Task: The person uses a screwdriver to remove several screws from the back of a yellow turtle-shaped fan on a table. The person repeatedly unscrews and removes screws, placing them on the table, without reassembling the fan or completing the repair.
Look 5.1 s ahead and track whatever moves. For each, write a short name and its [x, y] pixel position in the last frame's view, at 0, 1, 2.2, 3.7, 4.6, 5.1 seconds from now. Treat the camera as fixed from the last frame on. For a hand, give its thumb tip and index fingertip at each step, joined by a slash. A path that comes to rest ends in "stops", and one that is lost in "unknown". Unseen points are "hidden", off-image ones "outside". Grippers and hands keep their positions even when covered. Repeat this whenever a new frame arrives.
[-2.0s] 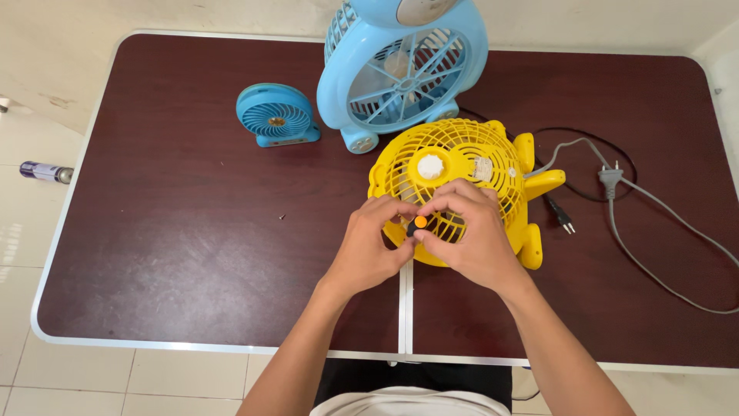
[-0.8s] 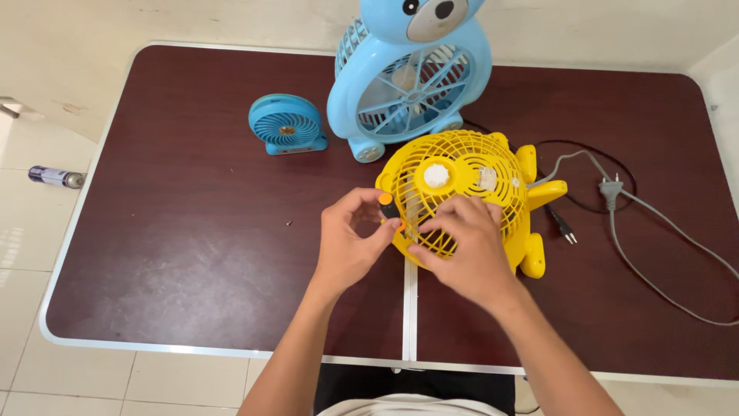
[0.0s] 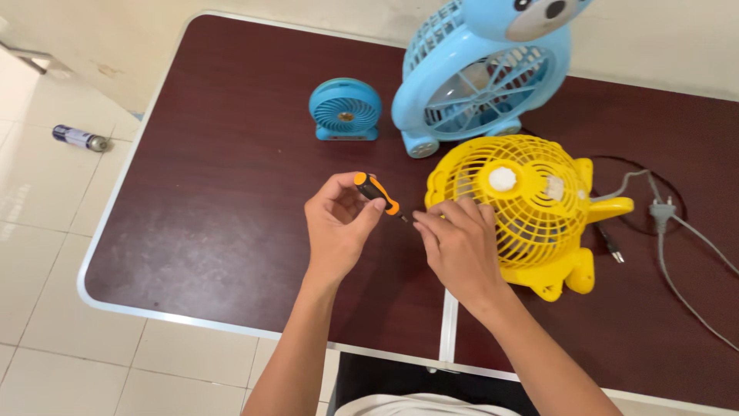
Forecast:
orange and black screwdriver: [379, 196] [316, 192] [593, 258] [602, 282] [597, 278] [602, 282]
small dark screw: [410, 222] [341, 212] [353, 210] stops
left hand: [380, 201]/[373, 179] [321, 197]/[313, 184] [604, 281]/[614, 252] [606, 296]/[631, 283] [610, 294]/[617, 279] [612, 290]/[629, 281]
right hand: [418, 227]/[415, 216] [344, 214]/[344, 207] [575, 276]/[581, 260] [573, 285]/[587, 279] [568, 291]/[582, 274] [571, 284]/[584, 276]

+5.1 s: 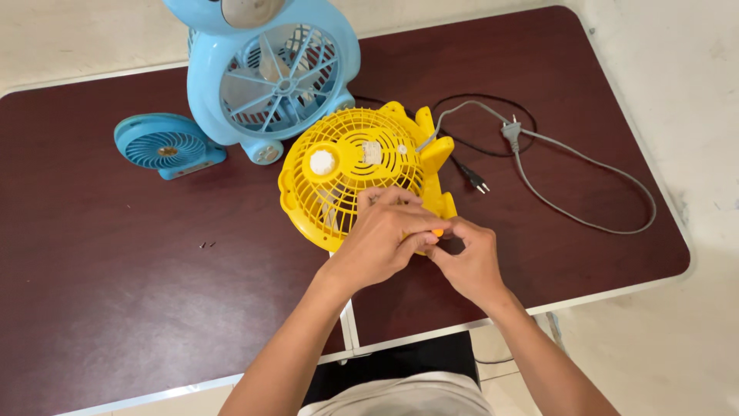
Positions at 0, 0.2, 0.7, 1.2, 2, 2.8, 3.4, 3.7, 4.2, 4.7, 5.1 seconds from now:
left hand: [434, 241]/[447, 227] [436, 247]/[436, 231] [437, 244]/[452, 230] [447, 251]/[425, 233] [449, 263]/[424, 239] [452, 256]/[424, 232] [444, 253]/[423, 237] [436, 254]/[443, 237] [449, 254]/[423, 234] [437, 249]/[432, 232] [439, 246]/[437, 227]

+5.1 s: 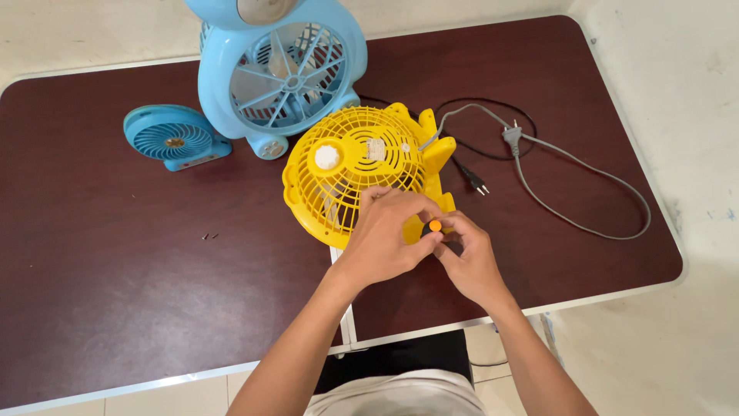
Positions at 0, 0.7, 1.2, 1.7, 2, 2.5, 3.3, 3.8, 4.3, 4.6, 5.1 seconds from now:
orange and black screwdriver: [434, 226] [432, 226] [430, 231] [428, 229] [426, 230] [421, 229] [418, 229] [352, 200] [181, 224] [131, 219] [149, 227]
small dark screw: hidden hidden hidden hidden hidden hidden hidden [411, 208] [247, 206] [201, 218] [200, 221]
left hand: [438, 242]/[436, 222] [431, 238]/[436, 222] [435, 245]/[433, 220] [437, 246]/[423, 228] [439, 245]/[420, 227] [433, 244]/[417, 226] [428, 245]/[414, 227] [351, 193]/[347, 175] [154, 202]/[169, 182] [138, 221]/[134, 199] [157, 233]/[153, 212]
right hand: [430, 239]/[429, 224] [429, 241]/[427, 224] [427, 241]/[428, 224] [429, 245]/[435, 231] [423, 252]/[431, 244] [423, 249]/[427, 240] [421, 247]/[425, 238] [407, 210]/[410, 202] [237, 213]/[230, 201] [186, 223]/[182, 216] [185, 219]/[186, 217]

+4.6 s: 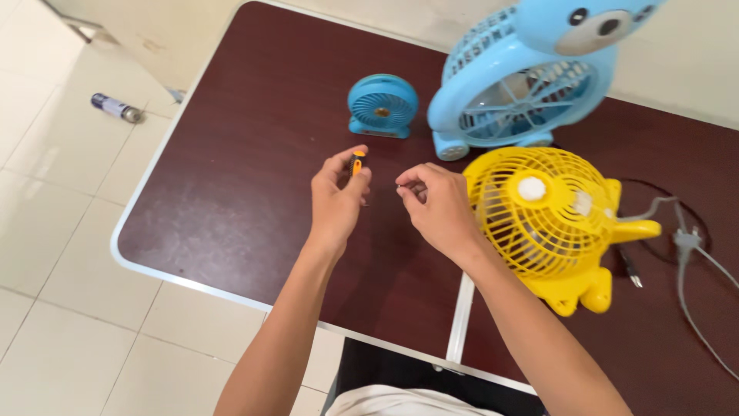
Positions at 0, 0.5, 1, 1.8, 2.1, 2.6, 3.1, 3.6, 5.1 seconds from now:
orange and black screwdriver: [358, 165] [342, 172] [339, 174] [429, 165] [582, 197] [705, 292] [674, 289] [675, 293] [660, 297]
small dark screw: [398, 187] [373, 185] [365, 192] stops
left hand: [366, 170]/[365, 149] [348, 182]/[349, 161] [346, 183]/[347, 160] [441, 168]/[440, 145] [594, 215]/[600, 181] [714, 312]/outside [683, 306]/[709, 286] [686, 310]/[712, 292] [679, 315]/[675, 293]
right hand: [401, 189]/[401, 182] [374, 180]/[374, 178] [368, 189]/[364, 187] [438, 205]/[438, 171] [567, 236]/[574, 210] [680, 302]/[690, 286] [652, 302]/[656, 288] [650, 305]/[656, 290] [632, 306]/[647, 290]

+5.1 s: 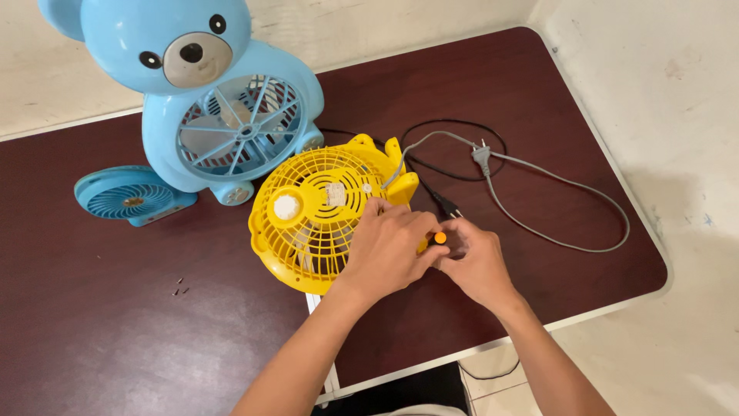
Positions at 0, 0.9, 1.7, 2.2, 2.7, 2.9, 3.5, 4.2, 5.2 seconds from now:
left hand: [443, 252]/[432, 235] [453, 258]/[437, 236] [443, 251]/[440, 232] [449, 251]/[435, 234] [443, 249]/[446, 233] [449, 251]/[440, 234] [452, 253]/[434, 233] [450, 249]/[432, 230] [439, 252]/[453, 227]

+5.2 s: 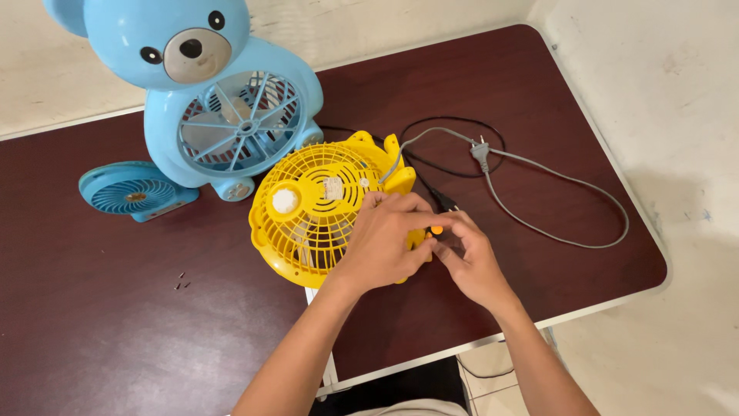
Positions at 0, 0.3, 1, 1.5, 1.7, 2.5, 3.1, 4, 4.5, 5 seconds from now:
left hand: [435, 249]/[449, 223] [445, 248]/[429, 227] [438, 242]/[439, 223] [432, 240]/[440, 220] [432, 241]/[447, 222] [432, 242]/[437, 223] [435, 245]/[435, 226] [431, 243]/[431, 225] [429, 241]/[431, 221] [434, 246]/[426, 225]
right hand: [432, 244]/[426, 228] [425, 248]/[431, 225] [426, 245]/[429, 228] [430, 242]/[427, 225] [431, 242]/[426, 223] [430, 243]/[424, 232] [431, 244]/[425, 230] [447, 246]/[436, 225] [445, 247]/[435, 228] [423, 246]/[426, 229]

